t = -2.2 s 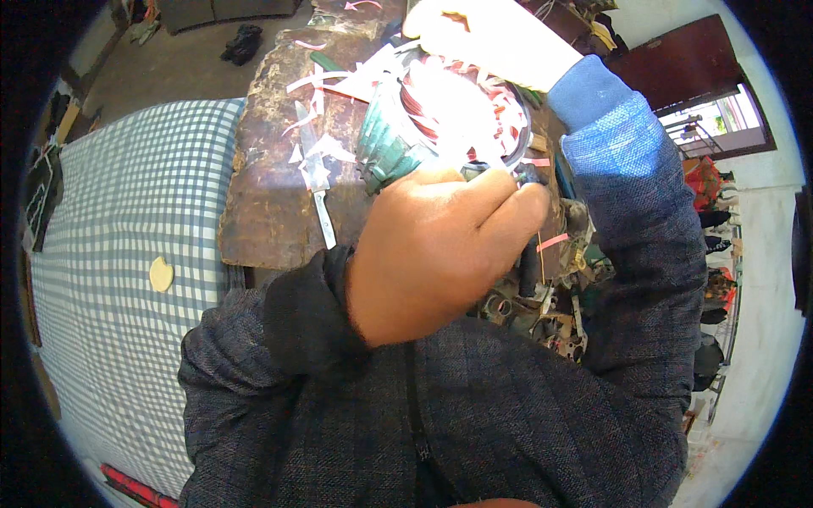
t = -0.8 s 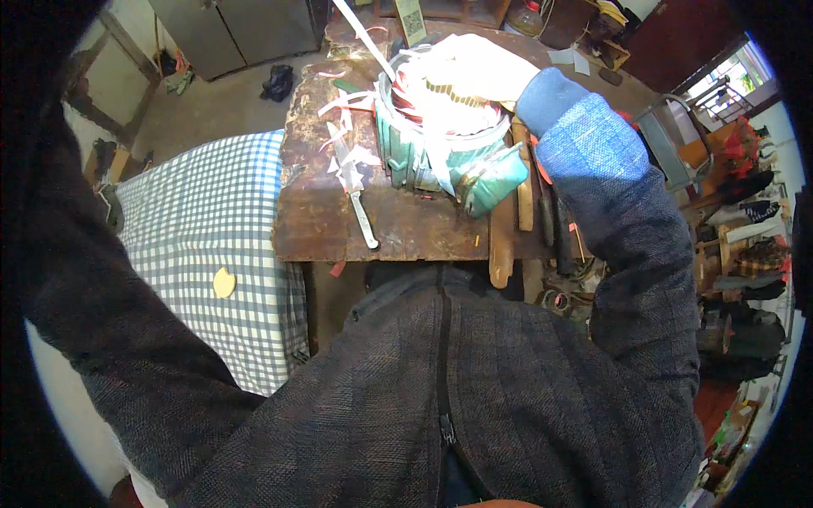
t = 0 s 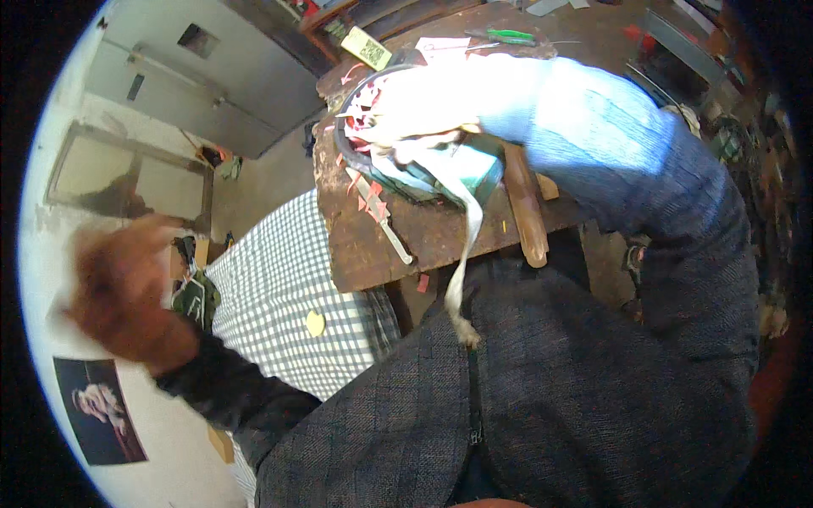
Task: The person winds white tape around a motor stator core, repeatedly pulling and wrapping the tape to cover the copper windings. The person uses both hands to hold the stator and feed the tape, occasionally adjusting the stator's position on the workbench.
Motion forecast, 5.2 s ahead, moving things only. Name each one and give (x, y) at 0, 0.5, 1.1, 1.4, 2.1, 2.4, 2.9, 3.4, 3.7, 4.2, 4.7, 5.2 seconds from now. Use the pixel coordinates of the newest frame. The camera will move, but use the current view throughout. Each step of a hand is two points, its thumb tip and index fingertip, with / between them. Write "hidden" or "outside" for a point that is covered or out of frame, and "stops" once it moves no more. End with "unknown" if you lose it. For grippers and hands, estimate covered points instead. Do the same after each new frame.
green motor stator with copper windings: (413, 146) (388, 135) (399, 146) (367, 184) (427, 159) (423, 161) (411, 146) (405, 137) stops
white cloth tape: (470, 222) (485, 199) (476, 156) (333, 170) (331, 171) (334, 157) (301, 106) (531, 204) (566, 193) (541, 198) (540, 228) (448, 219)
thin yellow bamboo stick: hidden hidden hidden (215, 125) (329, 88) (326, 90) (391, 96) (494, 118) (569, 145) hidden hidden hidden
left hand: (107, 239)/(128, 198) (394, 159)/(417, 148) (512, 211)/(493, 209) (290, 160)/(254, 151) (301, 123)/(307, 131) (299, 114)/(299, 147) (266, 42)/(290, 46) (610, 314)/(603, 279) (469, 251)/(433, 187) (455, 158)/(482, 156) (433, 176)/(486, 187) (489, 225)/(492, 219)
right hand: (369, 126)/(376, 137) (451, 167)/(445, 176) (390, 137)/(370, 130) (257, 157)/(272, 178) (342, 91)/(358, 91) (338, 88)/(353, 92) (349, 77)/(379, 102) (471, 171)/(454, 182) (548, 177)/(545, 188) (588, 215)/(590, 215) (614, 275)/(610, 264) (561, 206)/(560, 222)

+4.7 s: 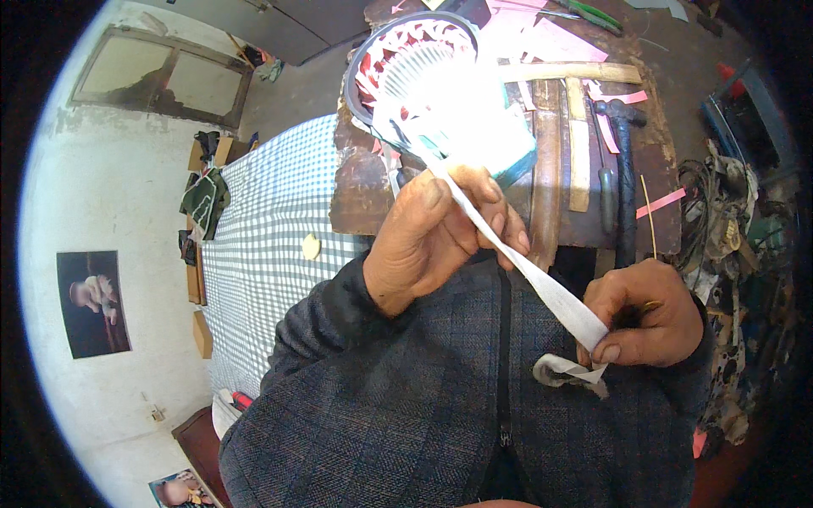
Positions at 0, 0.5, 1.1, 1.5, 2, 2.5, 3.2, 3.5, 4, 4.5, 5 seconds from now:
green motor stator with copper windings: (432, 97) (432, 97) (432, 97) (432, 97) (432, 97) (432, 97) (432, 97) (432, 97) (432, 97) (432, 97) (414, 106)
white cloth tape: (533, 276) (423, 236) (535, 214) (354, 189) (327, 196) (337, 205) (320, 146) (372, 141) (382, 136) (385, 119) (390, 138)
thin yellow bamboo stick: hidden hidden (660, 253) (627, 248) (576, 240) (517, 233) (569, 214) (603, 201) (620, 198) (613, 102) (599, 42)
left hand: (423, 174)/(491, 200) (465, 264)/(479, 248) (526, 253)/(544, 211) (231, 148)/(251, 128) (249, 153)/(262, 144) (292, 145)/(308, 140) (384, 189)/(399, 179) (366, 162)/(381, 150) (383, 159)/(392, 148) (371, 144)/(375, 129) (387, 180)/(380, 169)
right hand: (593, 357)/(596, 340) (576, 246)/(570, 257) (596, 285)/(598, 273) (548, 281)/(551, 270) (541, 256)/(553, 249) (484, 246)/(484, 229) (418, 190)/(425, 163) (441, 178)/(413, 144) (432, 169)/(416, 128) (446, 117)/(416, 89) (396, 83)/(376, 73)

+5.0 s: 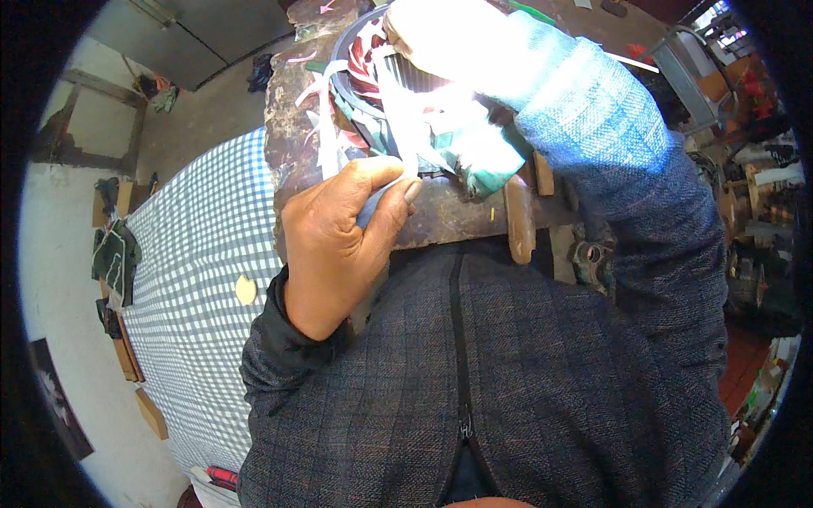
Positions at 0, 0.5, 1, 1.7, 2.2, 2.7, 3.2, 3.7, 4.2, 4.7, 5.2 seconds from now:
white cloth tape: (404, 137) (418, 143) (420, 139) (448, 131) (423, 120) (436, 128) (398, 152) (342, 156) (385, 174) (453, 118) (465, 132)
thin yellow bamboo stick: (630, 62) (638, 85) (636, 77) (633, 66) (613, 63) (630, 51) (621, 44) hidden hidden hidden hidden
left hand: (407, 188)/(398, 175) (422, 198)/(413, 176) (440, 179)/(433, 151) (477, 171)/(468, 159) (454, 152)/(441, 157) (464, 178)/(438, 157) (302, 106)/(296, 84) (326, 125)/(336, 116) (371, 138)/(374, 134) (445, 141)/(435, 141) (372, 129)/(325, 87)
right hand: (405, 74)/(374, 61) (404, 72)/(374, 64) (402, 68)/(376, 61) (417, 68)/(395, 63) (411, 79)/(395, 71) (406, 73)/(393, 66) (386, 53)/(396, 41) outside (362, 27)/(343, 25) (414, 63)/(399, 57) (435, 52)/(412, 44)

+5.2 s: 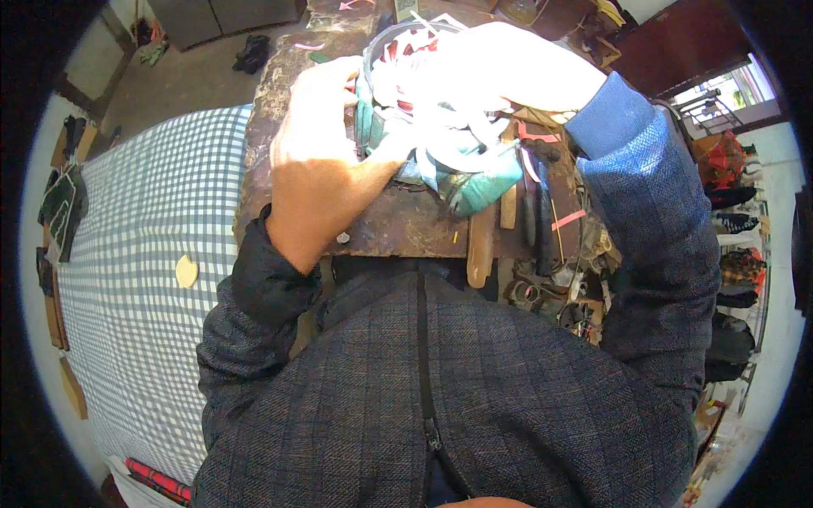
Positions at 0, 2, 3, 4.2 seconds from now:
green motor stator with copper windings: (434, 112) (475, 142) (417, 117) (431, 118)
white cloth tape: (457, 155) (315, 36) (355, 63) (385, 105)
right hand: (454, 77)/(434, 63) (323, 52)/(327, 69) (428, 5)/(433, 6) (478, 35)/(456, 32)

